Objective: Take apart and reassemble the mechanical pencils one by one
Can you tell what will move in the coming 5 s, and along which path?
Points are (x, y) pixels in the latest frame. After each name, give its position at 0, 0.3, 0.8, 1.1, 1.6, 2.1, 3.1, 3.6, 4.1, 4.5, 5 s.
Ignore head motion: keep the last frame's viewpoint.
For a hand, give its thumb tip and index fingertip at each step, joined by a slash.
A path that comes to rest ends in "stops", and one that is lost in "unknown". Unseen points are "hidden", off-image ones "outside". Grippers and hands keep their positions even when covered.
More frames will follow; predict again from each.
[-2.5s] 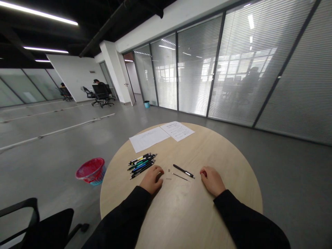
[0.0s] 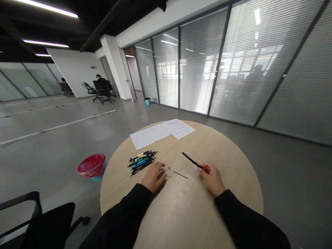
black pen barrel: (193, 161) (194, 162) (194, 162) (195, 161) (195, 162) (193, 165) (190, 169) (189, 170) (187, 171) stops
thin pen refill: (181, 174) (181, 174) (182, 174) (184, 174) (171, 164) (165, 160) (167, 162) (169, 164) (173, 167) stops
left hand: (165, 174)/(167, 168) (175, 177)/(176, 174) (178, 173)/(177, 176) (179, 172)/(179, 175) (167, 166)/(168, 168) (162, 161)/(159, 162) (164, 163)/(162, 162) (166, 164)/(164, 164) (171, 169)/(171, 168) (172, 169)/(171, 165) (173, 169)/(171, 171)
right hand: (198, 168)/(200, 167) (198, 167)/(201, 168) (198, 168)/(201, 167) (199, 167)/(202, 167) (200, 167)/(203, 168) (199, 172)/(195, 169) (197, 174)/(194, 174) stops

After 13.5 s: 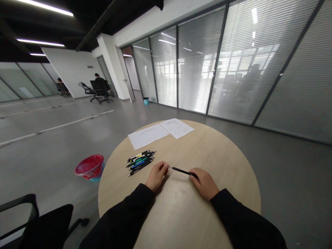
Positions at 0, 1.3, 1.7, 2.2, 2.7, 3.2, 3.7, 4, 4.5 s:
left hand: (170, 163)/(168, 170) (173, 167)/(170, 172) (174, 170)/(172, 171) (173, 170)/(171, 164) (172, 167)/(169, 175) (170, 165)/(169, 176) stops
right hand: (191, 175)/(189, 176) (190, 175)/(188, 175) (191, 174)/(188, 175) (191, 174)/(189, 175) (191, 174)/(188, 175) (191, 174)/(188, 175) (193, 172)/(192, 170) stops

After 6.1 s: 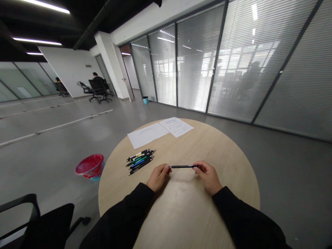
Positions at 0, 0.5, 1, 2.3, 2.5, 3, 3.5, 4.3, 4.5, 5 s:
black pen barrel: (184, 166) (184, 167) (182, 169) (177, 176) (177, 177) (176, 176) stops
silver pen tip cone: (170, 167) (170, 167) (169, 166) (173, 158) (173, 159) (171, 158) (171, 158) (171, 159) stops
left hand: (170, 165)/(171, 173) (171, 167)/(170, 172) (170, 165)/(168, 170) (176, 165)/(175, 167) (177, 166)/(175, 169) (175, 166)/(173, 169) stops
right hand: (193, 167)/(193, 166) (193, 168)/(193, 167) (191, 172)/(190, 173) (182, 193)/(175, 187) (181, 192)/(175, 188) (181, 191)/(174, 186) (179, 192)/(174, 187) (180, 190)/(175, 187) stops

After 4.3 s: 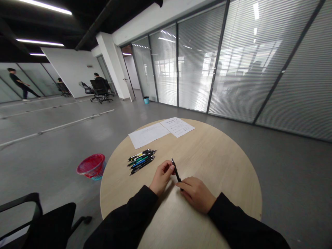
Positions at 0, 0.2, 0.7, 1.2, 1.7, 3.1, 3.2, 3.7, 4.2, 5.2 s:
black pen barrel: (177, 176) (177, 176) (177, 175) (176, 174) (179, 173) (205, 150) stops
silver pen tip cone: (172, 159) (172, 159) (170, 159) (166, 159) (168, 161) (196, 145) stops
left hand: (175, 166)/(174, 170) (175, 166)/(174, 170) (174, 165)/(173, 168) (170, 163)/(171, 165) (172, 165)/(174, 165) (177, 176)/(179, 174) (177, 176)/(179, 174) (177, 177)/(179, 175) (177, 177)/(179, 175) (159, 168)/(157, 162)
right hand: (181, 190)/(176, 187) (181, 190)/(176, 186) (182, 189)/(176, 186) (184, 189)/(179, 181) (187, 181)/(186, 182) (212, 155)/(210, 158) (212, 155)/(211, 158) (211, 155)/(210, 155) (212, 156)/(210, 152) (195, 169)/(194, 170)

